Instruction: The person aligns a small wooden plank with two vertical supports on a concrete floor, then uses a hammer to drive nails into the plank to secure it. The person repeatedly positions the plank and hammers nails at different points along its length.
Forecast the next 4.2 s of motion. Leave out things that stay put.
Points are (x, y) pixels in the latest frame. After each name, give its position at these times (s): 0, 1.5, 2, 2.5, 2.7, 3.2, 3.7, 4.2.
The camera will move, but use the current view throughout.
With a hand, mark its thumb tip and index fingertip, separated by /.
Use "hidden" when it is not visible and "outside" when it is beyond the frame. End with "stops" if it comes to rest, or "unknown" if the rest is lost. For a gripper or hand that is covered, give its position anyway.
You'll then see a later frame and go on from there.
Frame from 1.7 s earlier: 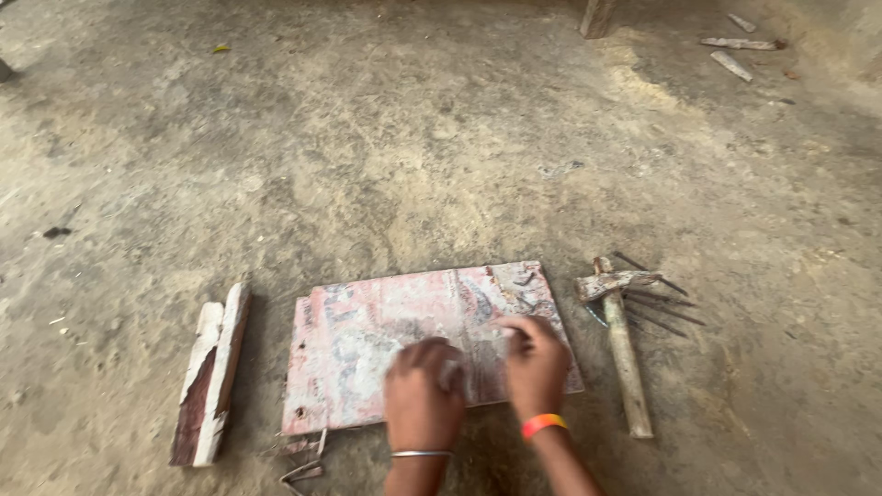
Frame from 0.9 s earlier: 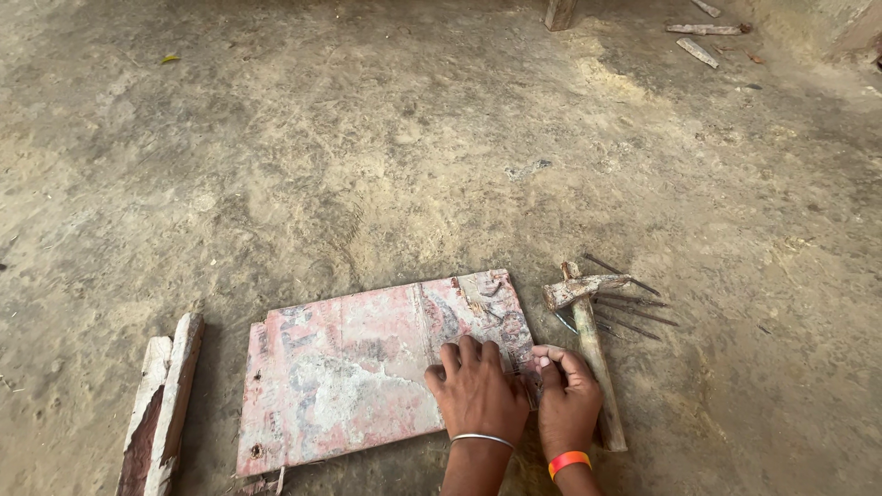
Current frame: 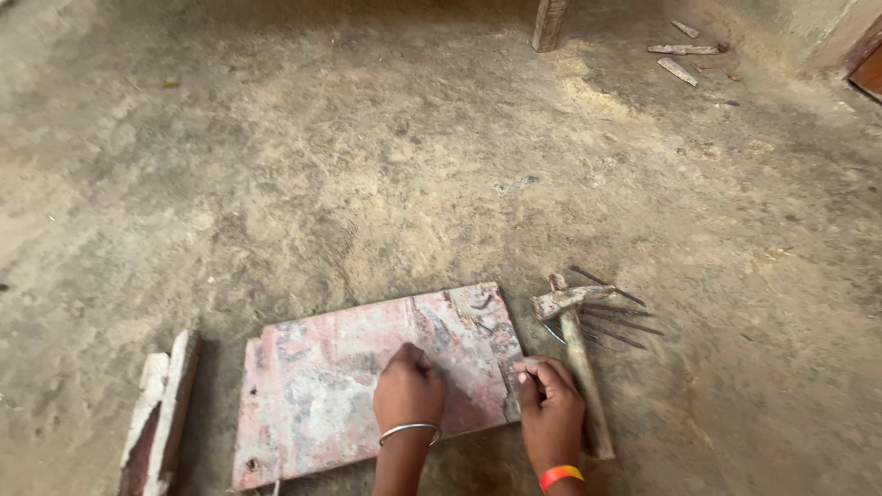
small bent nail: hidden hidden (323, 388) (280, 477) outside outside hidden hidden
left hand: (430, 367)/(427, 368) (442, 366)/(438, 370) (344, 374)/(339, 374) (292, 430)/(291, 428) (361, 416)/(360, 407) (478, 397)/(486, 383) (487, 393)/(502, 387) (489, 383)/(490, 386)
right hand: (527, 378)/(521, 369) (474, 368)/(475, 370) (382, 412)/(379, 410) (307, 444)/(300, 442) (398, 392)/(398, 389) (516, 391)/(507, 383) (527, 387)/(518, 383) (529, 388)/(521, 382)

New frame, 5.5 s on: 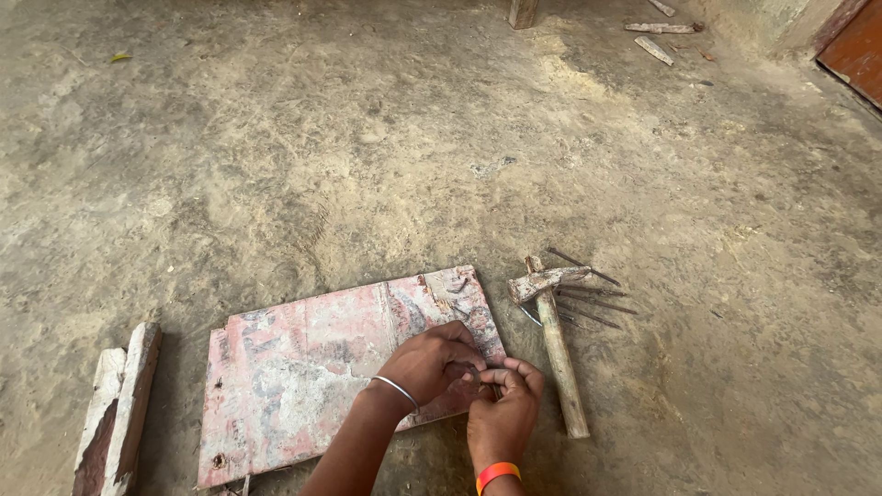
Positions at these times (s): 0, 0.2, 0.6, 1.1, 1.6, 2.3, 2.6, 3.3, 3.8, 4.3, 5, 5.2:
left hand: (464, 372)/(479, 365) (466, 372)/(479, 363) (463, 372)/(479, 369) (459, 373)/(473, 350) (485, 380)/(469, 350) (486, 370)/(467, 337) (484, 370)/(467, 345) (463, 363)/(466, 336) (458, 363)/(468, 338) (458, 366)/(468, 343) (452, 363)/(460, 338) (441, 363)/(449, 344)
right hand: (485, 391)/(480, 379) (485, 383)/(482, 376) (482, 385)/(482, 379) (479, 377)/(484, 385) (517, 360)/(506, 363) (502, 366)/(500, 368) (501, 368)/(499, 371) (492, 351)/(500, 339) (485, 358)/(494, 344) (504, 338)/(509, 343) (482, 345)/(492, 343) (500, 334)/(511, 338)

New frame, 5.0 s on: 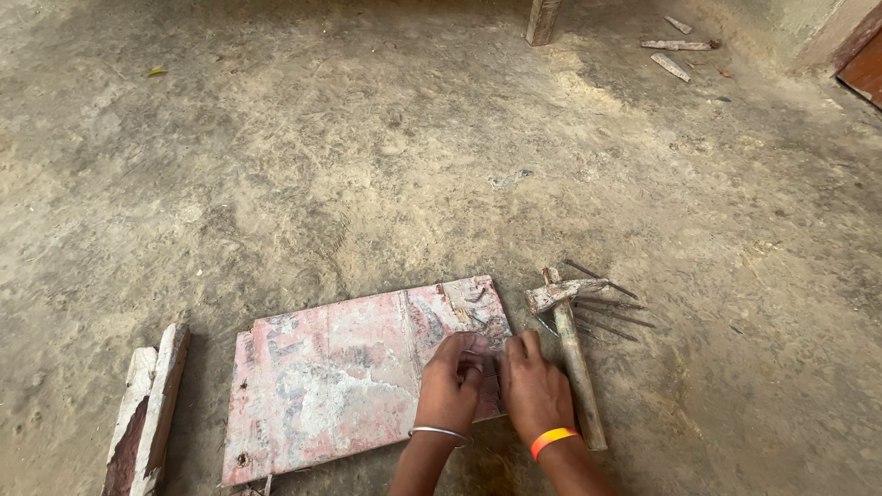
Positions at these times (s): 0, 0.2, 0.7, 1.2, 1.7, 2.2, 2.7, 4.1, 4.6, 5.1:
left hand: (471, 371)/(479, 347) (460, 370)/(468, 352) (454, 377)/(438, 336) (463, 373)/(433, 329) (459, 372)/(432, 327) stops
right hand: (501, 354)/(510, 352) (519, 343)/(529, 348) (493, 384)/(511, 384) (499, 378)/(509, 376) (513, 343)/(521, 356) (496, 383)/(505, 405) (497, 373)/(504, 398) (490, 354)/(494, 375) (491, 350)/(492, 369) (494, 346)/(499, 366)

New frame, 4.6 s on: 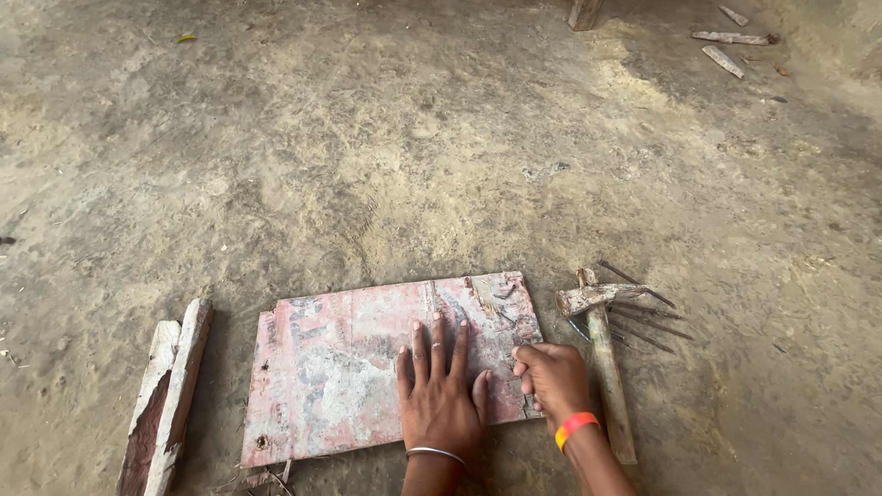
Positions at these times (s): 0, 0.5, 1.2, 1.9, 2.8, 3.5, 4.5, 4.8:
thin pale wood splinter: hidden hidden (524, 354) (522, 352) (525, 330) (515, 330) hidden hidden
right hand: (519, 352)/(519, 372) (523, 348)/(527, 370) (534, 329)/(521, 368) (511, 353)/(515, 347) (512, 332)/(516, 325) (509, 328)/(522, 320) (506, 347)/(516, 344) (508, 347)/(511, 343)

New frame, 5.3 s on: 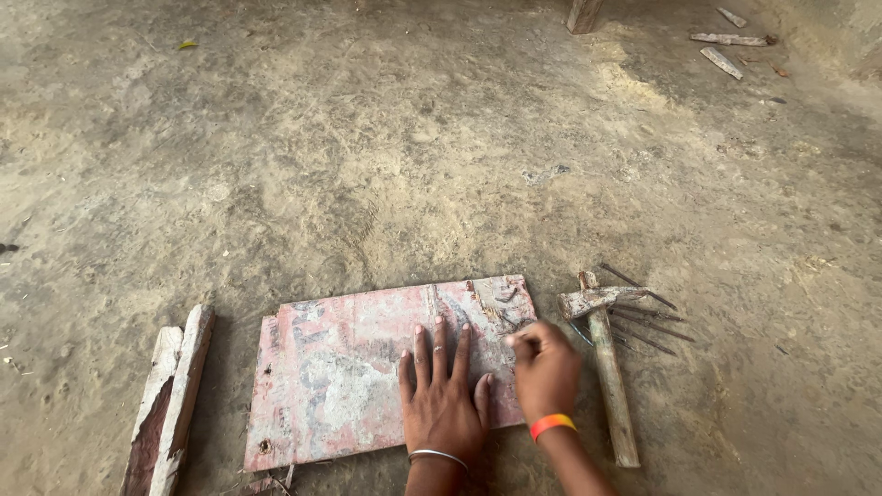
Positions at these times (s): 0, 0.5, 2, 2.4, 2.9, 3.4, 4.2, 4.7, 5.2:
thin pale wood splinter: hidden hidden (511, 323) (515, 330) (509, 322) (537, 330) (537, 339) (537, 338) (525, 334)
left hand: (485, 374)/(460, 327) (485, 374)/(462, 327) (487, 373)/(463, 325) (485, 372)/(460, 326) (485, 373)/(460, 328) (485, 373)/(461, 328) (514, 354)/(504, 338) (501, 320)/(493, 324) (463, 328)/(457, 331)
right hand: (511, 338)/(516, 340) (542, 325)/(548, 330) (518, 340)/(524, 343) (516, 349)/(526, 347) (521, 338)/(530, 356) (536, 339)/(529, 344) (540, 344)/(538, 341) (540, 345)/(540, 342) (519, 335)/(519, 333)

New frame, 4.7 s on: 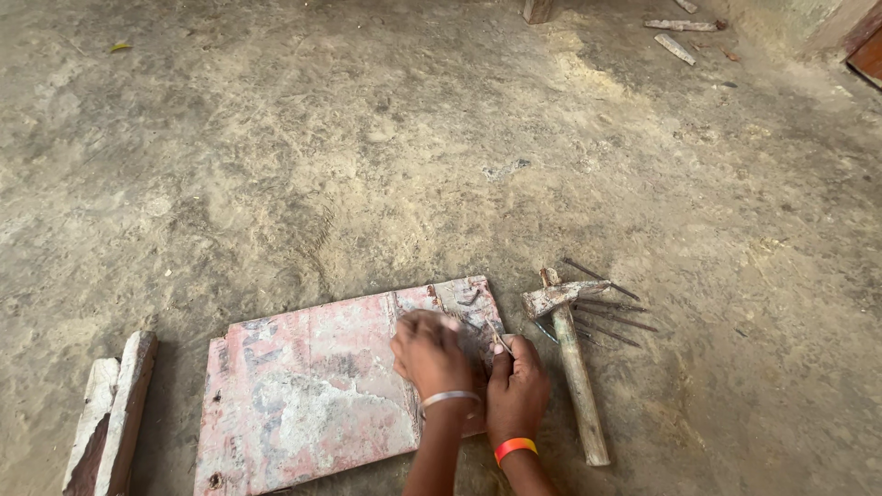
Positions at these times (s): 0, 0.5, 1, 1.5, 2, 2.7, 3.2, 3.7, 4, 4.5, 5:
thin pale wood splinter: (500, 339) (489, 334) (338, 368) (220, 455) (190, 449) stops
left hand: (462, 324)/(455, 327) (422, 335)/(415, 338) (303, 384)/(302, 388) (170, 479)/(142, 479) (143, 381)/(154, 348) (258, 339)/(303, 299) (378, 209)/(327, 159) (351, 317)/(340, 223) (379, 418)/(380, 330) (395, 418)/(407, 321) (385, 420)/(408, 323)
right hand: (502, 347)/(503, 343) (479, 339)/(480, 336) (317, 383)/(316, 380) (199, 480)/(189, 466) (161, 396)/(155, 361) (265, 323)/(272, 271) (368, 266)/(340, 158) (439, 306)/(418, 244) (485, 320)/(471, 288) (483, 321)/(479, 305) (474, 305)/(471, 292)

